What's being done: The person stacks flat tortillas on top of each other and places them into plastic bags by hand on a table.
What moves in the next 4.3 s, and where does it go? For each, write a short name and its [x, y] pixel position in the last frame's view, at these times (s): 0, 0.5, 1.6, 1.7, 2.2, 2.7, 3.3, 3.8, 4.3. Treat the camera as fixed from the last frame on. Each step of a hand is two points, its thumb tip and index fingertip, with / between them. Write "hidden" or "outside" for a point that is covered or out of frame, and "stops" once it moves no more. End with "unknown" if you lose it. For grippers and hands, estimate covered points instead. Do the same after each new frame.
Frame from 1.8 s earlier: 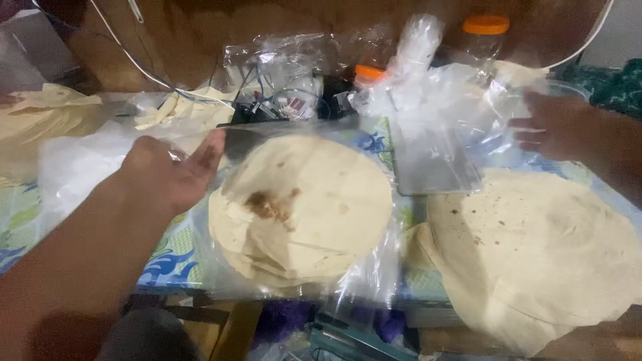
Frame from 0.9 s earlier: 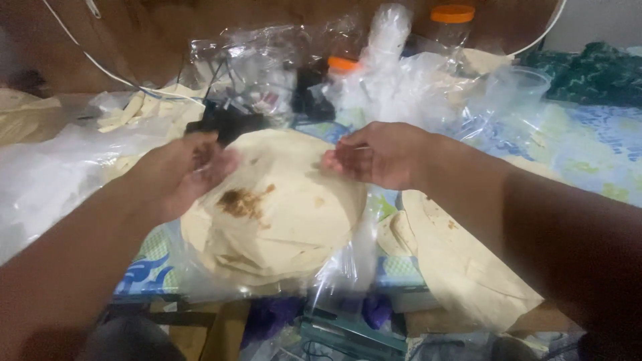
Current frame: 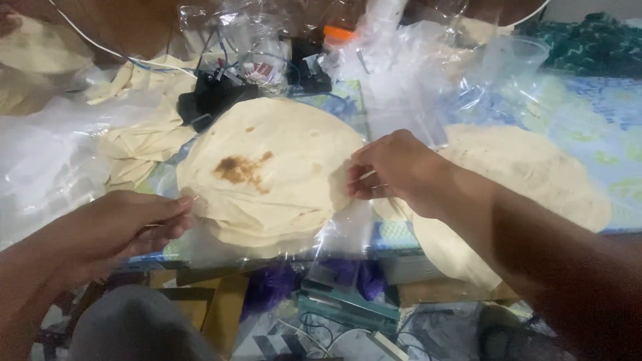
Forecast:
clear plastic sheet: [273, 180] [286, 165] stops
tortilla with round brown spot: [502, 196] [502, 196] [492, 172] [490, 173] [500, 178] [512, 173] [502, 176] [517, 185] [519, 174]
left hand: [187, 196]/[187, 223] [397, 194]/[391, 191] [426, 212]/[428, 180] [426, 211]/[431, 181] [434, 198]/[425, 186] [469, 183]/[433, 188] [445, 191]/[445, 192] [451, 184]/[457, 186] [470, 180]/[440, 139]
right hand: [358, 154]/[352, 170] [462, 214]/[471, 219] [449, 213]/[472, 205] [450, 212]/[469, 205] [449, 209]/[459, 201] [469, 187]/[471, 200] [472, 185]/[471, 197] [483, 175]/[502, 183] [524, 164]/[504, 180]

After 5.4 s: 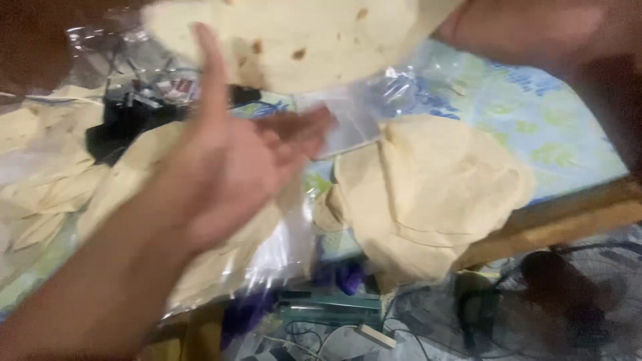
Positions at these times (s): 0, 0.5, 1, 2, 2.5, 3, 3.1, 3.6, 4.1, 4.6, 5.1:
tortilla with round brown spot: [301, 35] [139, 60] [177, 187] [192, 188] stops
clear plastic sheet: hidden hidden hidden [342, 117] [351, 116] [371, 119] [381, 127] [376, 160] [230, 58] [168, 191] [167, 188]
left hand: [217, 35]/[287, 100] outside/[33, 79] [83, 227]/[85, 252] [342, 163]/[339, 165] [377, 154]/[370, 157] [327, 98]/[361, 140] [342, 110]/[355, 127] [305, 104]/[312, 114] [88, 34]/outside [59, 220]/[82, 225] [58, 249]/[77, 254]
right hand: [484, 54]/[459, 73] outside [235, 172]/[245, 191] [385, 121]/[430, 92] [425, 74]/[404, 85] [428, 129]/[424, 113] [431, 132]/[451, 138] [453, 170]/[441, 175] [332, 16]/[323, 13] [253, 118]/[269, 135] [281, 154]/[285, 166]

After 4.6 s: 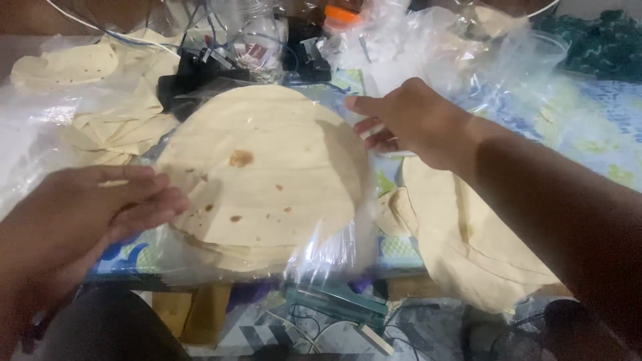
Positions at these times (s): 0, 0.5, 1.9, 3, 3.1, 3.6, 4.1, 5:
clear plastic sheet: [266, 170] [273, 169] [333, 181] [333, 181] [333, 181] [333, 181] [333, 181] hidden
tortilla with oblong brown spot: [497, 236] [497, 236] [497, 236] [550, 210] [553, 201] outside [525, 30] [266, 143]
left hand: [142, 172]/[158, 180] [139, 202]/[151, 209] [467, 237]/[452, 198] [518, 199]/[500, 178] [497, 220]/[465, 178] [497, 227]/[465, 193] outside/[379, 27] [155, 141]/[160, 161]
right hand: [351, 104]/[357, 125] [375, 150]/[370, 163] [537, 231]/[594, 230] [532, 213]/[537, 199] [569, 218]/[578, 206] outside unknown

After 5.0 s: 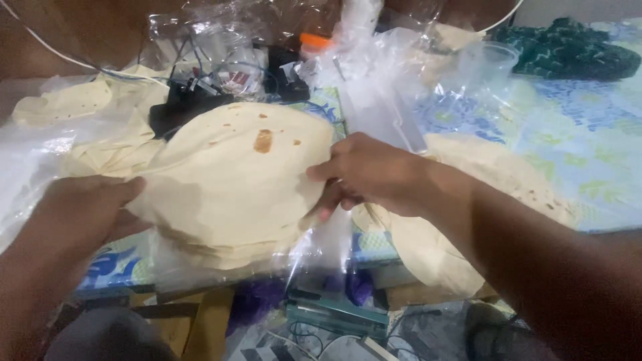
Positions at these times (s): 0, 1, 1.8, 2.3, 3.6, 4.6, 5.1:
tortilla with oblong brown spot: [239, 175] [232, 162] stops
clear plastic sheet: hidden [381, 123] [381, 123] [397, 121] [413, 123] [473, 162] [546, 159]
clear plastic sheet: hidden hidden hidden hidden hidden [436, 134] [407, 123]
left hand: [142, 181]/[148, 198] [422, 191]/[422, 202] [391, 177]/[400, 177] [409, 165]/[411, 167] [424, 141]/[406, 162] [480, 107]/[484, 132] [400, 114]/[400, 116]
right hand: [312, 168]/[316, 184] [393, 152]/[420, 140] [454, 128]/[454, 130] [438, 152]/[469, 145] [461, 125]/[444, 136] [483, 102]/[467, 126] [591, 153]/[571, 143]

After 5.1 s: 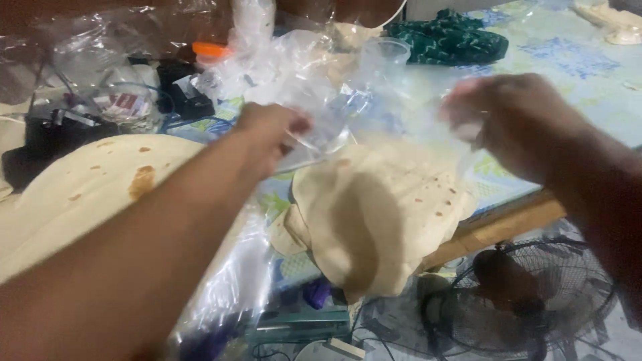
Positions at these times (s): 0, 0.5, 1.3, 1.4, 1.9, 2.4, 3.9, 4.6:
clear plastic sheet: [431, 135] [524, 126] [386, 142] [411, 130] [597, 106] [407, 124] [147, 223] [152, 220]
clear plastic sheet: [311, 120] [284, 107] [346, 125] [331, 108] [305, 91] [271, 120] stops
left hand: [302, 113]/[304, 115] [248, 82]/[189, 64] [350, 120]/[354, 131] [315, 114]/[315, 122] [260, 42]/[257, 63] [321, 123]/[353, 177] [73, 136]/[102, 126] [54, 207]/[51, 222]
right hand: [461, 126]/[446, 119] [588, 134]/[591, 134] [396, 139]/[382, 84] [443, 131]/[443, 77] outside [456, 38]/[420, 54] [250, 172]/[242, 169] [252, 186]/[252, 190]

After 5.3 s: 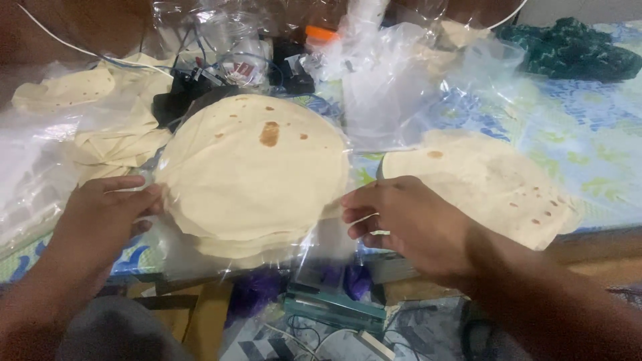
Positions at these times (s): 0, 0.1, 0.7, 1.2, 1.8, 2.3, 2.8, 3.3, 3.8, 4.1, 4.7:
clear plastic sheet: [253, 178] [253, 178] [263, 187] stops
tortilla with small brown speckles: [481, 189] [481, 189] [481, 189] [481, 189] [481, 189] [481, 189] [479, 199] [480, 194] [483, 194] [473, 193] [456, 186]
left hand: [154, 191]/[147, 188] [152, 193]/[149, 189] [304, 145]/[302, 137] [411, 207]/[392, 184] [414, 209]/[387, 179] [417, 202]/[389, 180] [393, 177]/[384, 176] [401, 165]/[390, 162] [410, 173]/[403, 177] [418, 191]/[402, 187] [413, 187]/[410, 189]
right hand: [350, 194]/[343, 211] [347, 197]/[343, 213] [416, 203]/[433, 200] [437, 244]/[436, 212] [429, 235]/[439, 204] [429, 236]/[437, 201] [422, 234]/[439, 204] [410, 208]/[424, 198] [435, 188]/[431, 197] [445, 190]/[435, 200] [432, 188]/[420, 195]

